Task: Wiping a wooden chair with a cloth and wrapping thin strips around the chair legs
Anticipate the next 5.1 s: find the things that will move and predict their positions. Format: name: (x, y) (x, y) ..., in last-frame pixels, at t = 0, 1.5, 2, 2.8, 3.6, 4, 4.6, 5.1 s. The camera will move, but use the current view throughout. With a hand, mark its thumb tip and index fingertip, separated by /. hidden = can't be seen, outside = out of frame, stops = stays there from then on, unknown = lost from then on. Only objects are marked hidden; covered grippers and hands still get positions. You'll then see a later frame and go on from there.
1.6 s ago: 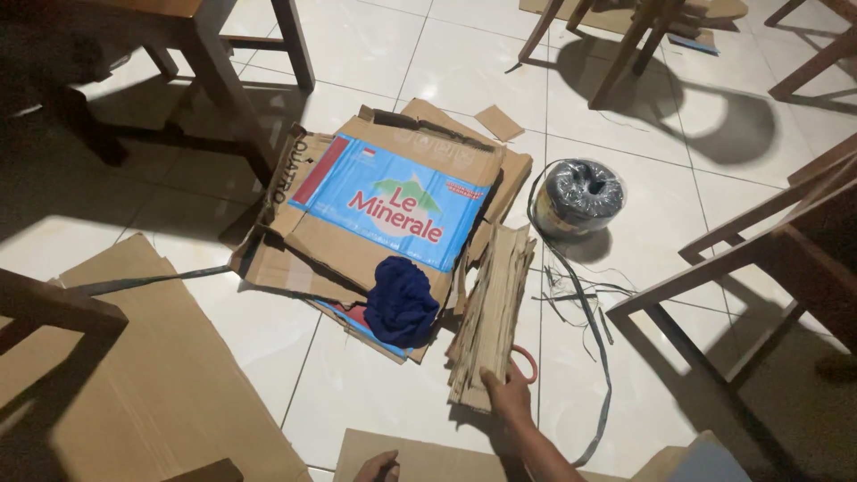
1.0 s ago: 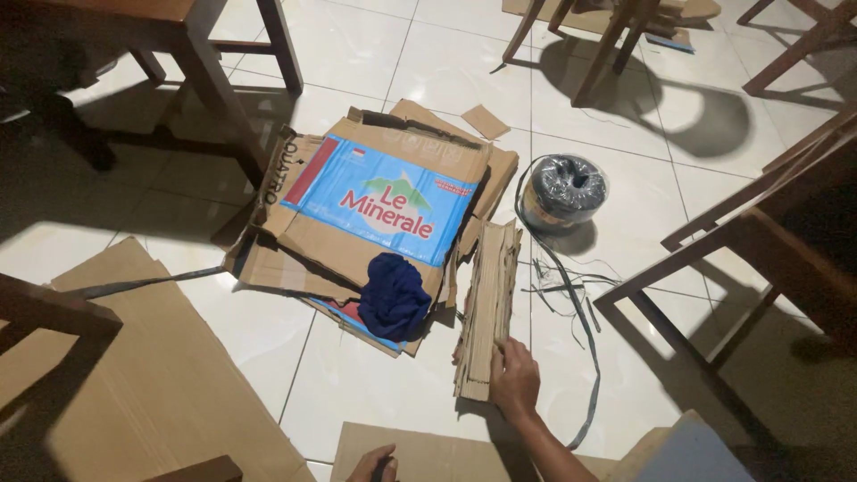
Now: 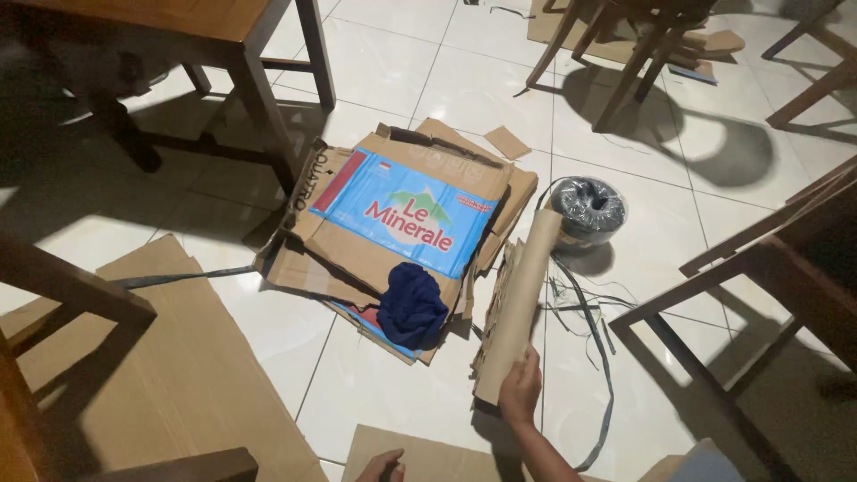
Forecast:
brown cardboard wrapping piece: (520, 305) (376, 446) outside outside (225, 478) outside outside outside
left hand: (402, 464)/(401, 454) (358, 479)/(364, 471) outside outside (261, 457)/(263, 424) (236, 459)/(250, 439) (216, 479)/outside outside
right hand: (519, 361)/(523, 341) (408, 444)/(395, 421) outside/(264, 437) outside/(171, 462) outside/(241, 462) outside/(199, 438) outside/(199, 456) outside/(247, 463)

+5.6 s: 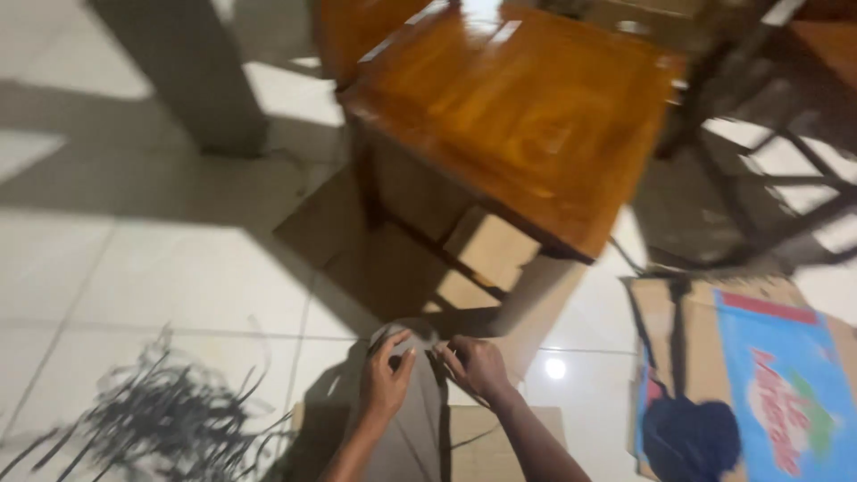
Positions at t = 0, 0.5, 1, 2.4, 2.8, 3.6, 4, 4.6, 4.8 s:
brown cardboard wrapping piece: (533, 297) (533, 297) (533, 297) (533, 297) (533, 297) (533, 297) (533, 297) (523, 287) (513, 287)
single thin black tie strip: hidden hidden hidden hidden (333, 340) (502, 311) (588, 349) hidden hidden
left hand: (411, 355)/(408, 337) (269, 389)/(226, 394) (220, 412)/(175, 432) (285, 355)/(287, 352) (322, 344)/(323, 338) (445, 372)/(446, 372) (513, 322)/(497, 300) (508, 262)/(518, 249) (507, 290)/(501, 298)
right hand: (441, 352)/(453, 358) (321, 374)/(338, 373) (317, 382)/(334, 378) (345, 344)/(351, 347) (352, 333)/(341, 336) (507, 322)/(495, 315) (595, 349)/(589, 336) (557, 280)/(545, 269) (536, 284)/(539, 273)

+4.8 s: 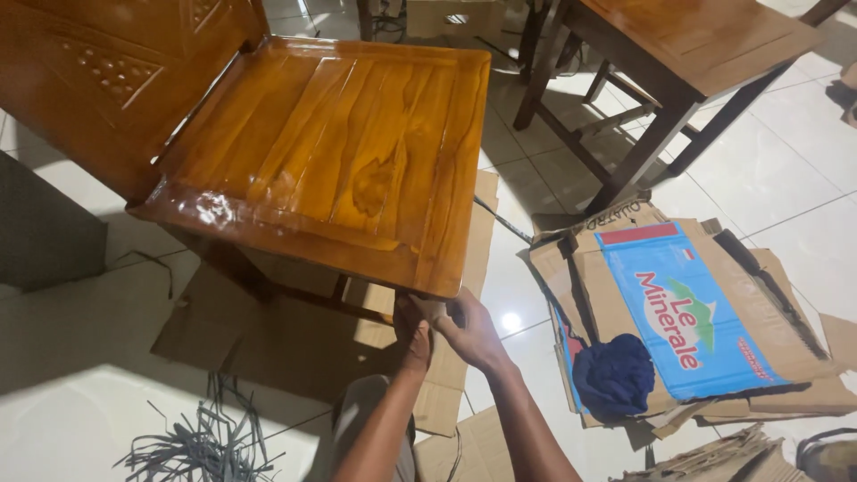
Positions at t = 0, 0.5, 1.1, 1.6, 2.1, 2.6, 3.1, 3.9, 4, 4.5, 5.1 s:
single thin black tie strip: hidden hidden hidden (417, 333) (424, 321) (444, 333) (440, 355) (435, 340) (429, 339) (434, 326) (439, 335)
left hand: (428, 315)/(426, 323) (418, 295)/(417, 285) (406, 306)/(407, 308) (419, 340)/(411, 330) (423, 346)/(426, 350) (442, 338)/(444, 338) (447, 344)/(451, 342) (432, 350)/(433, 342) (430, 348)/(432, 337) (431, 340)/(428, 335) (438, 343)/(436, 332)
right hand: (437, 323)/(438, 307) (429, 322)/(442, 303) (438, 318)/(445, 306) (414, 312)/(435, 307) (434, 321)/(441, 303) (454, 356)/(454, 333) (442, 389)/(438, 371) (437, 327)/(444, 340) (435, 330)/(440, 344) (441, 329)/(447, 340) (450, 338)/(450, 351)

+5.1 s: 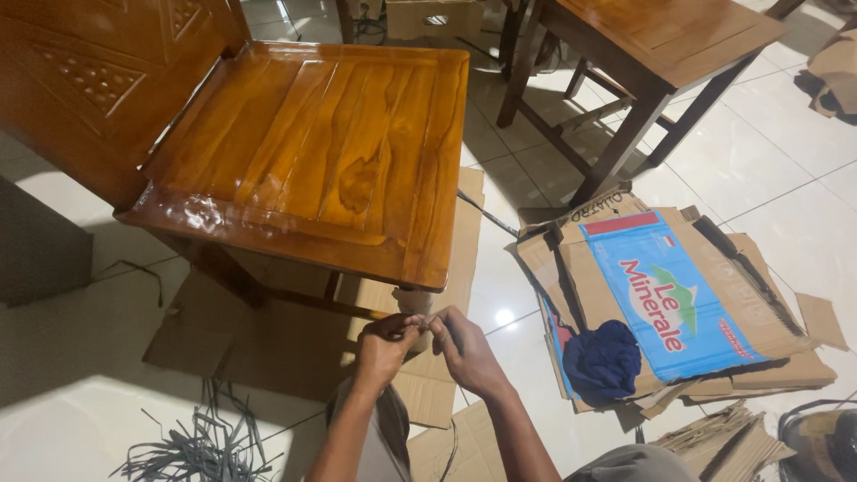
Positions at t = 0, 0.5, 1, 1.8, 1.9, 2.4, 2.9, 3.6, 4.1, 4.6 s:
left hand: (422, 332)/(420, 322) (421, 332)/(424, 333) (418, 324)/(416, 344) (411, 321)/(423, 327) (414, 323)/(422, 327) (417, 332)/(429, 316) (411, 332)/(389, 364) (422, 343)/(428, 333) (411, 341)/(419, 323) (425, 344)/(430, 336)
right hand: (430, 322)/(431, 336) (431, 323)/(433, 321) (432, 328)/(428, 313) (433, 317)/(434, 322) (432, 320)/(433, 325) (425, 328)/(428, 330) (435, 310)/(441, 313) (439, 308)/(438, 307) (444, 309)/(444, 312) (437, 325)/(426, 321)

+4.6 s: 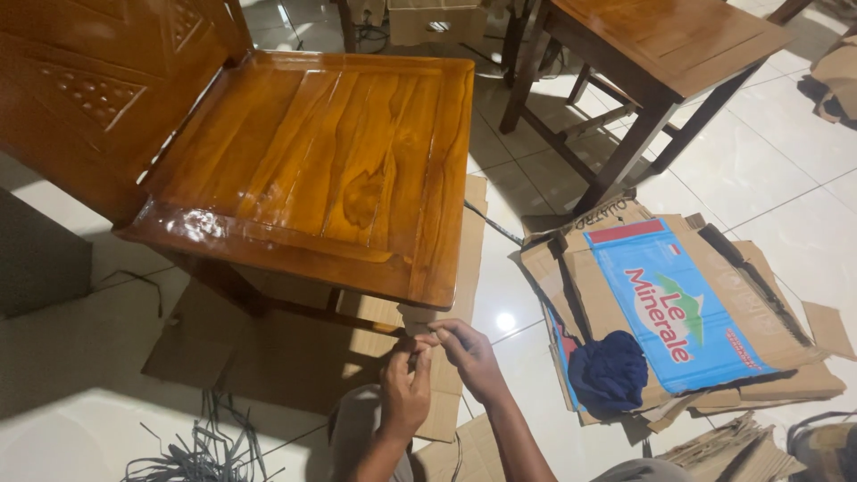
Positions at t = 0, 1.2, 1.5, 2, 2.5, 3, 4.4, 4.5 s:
left hand: (428, 355)/(433, 346) (415, 334)/(410, 339) (422, 331)/(414, 333) (418, 333)/(415, 328) (417, 338)/(409, 356) (416, 343)/(408, 358) (416, 330)/(410, 322) (417, 336)/(409, 326)
right hand: (440, 335)/(429, 331) (436, 332)/(435, 326) (438, 334)/(442, 330) (438, 333)/(438, 322) (436, 338)/(433, 333) (434, 338)/(428, 333) (443, 349)/(439, 355) (441, 353)/(437, 357)

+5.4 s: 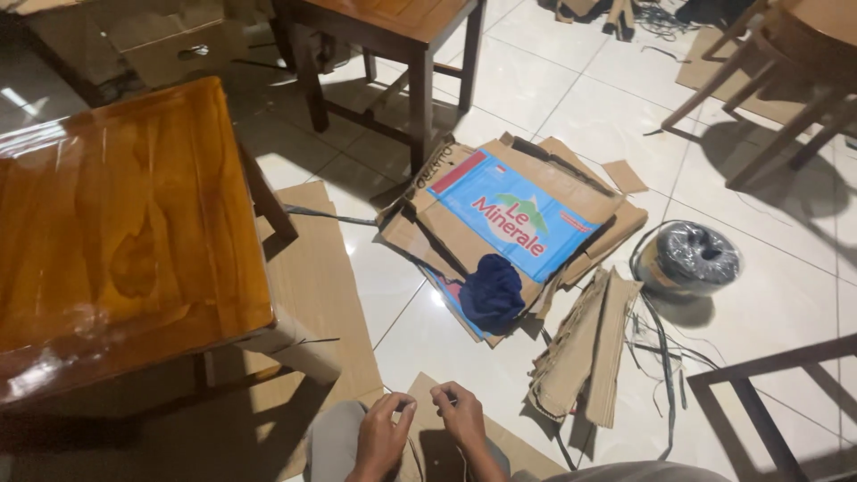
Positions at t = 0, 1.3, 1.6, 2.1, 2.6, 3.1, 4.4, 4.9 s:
bunch of thin black strips: outside outside outside outside outside (342, 434) (435, 390) (444, 392)
left hand: (408, 410)/(409, 407) outside outside outside outside (338, 440)/(335, 417) (410, 371)/(418, 376) (442, 379)/(446, 373)
right hand: (434, 393)/(432, 400) outside outside outside outside (314, 430)/(319, 438) (462, 390)/(462, 392) (459, 372)/(448, 372)

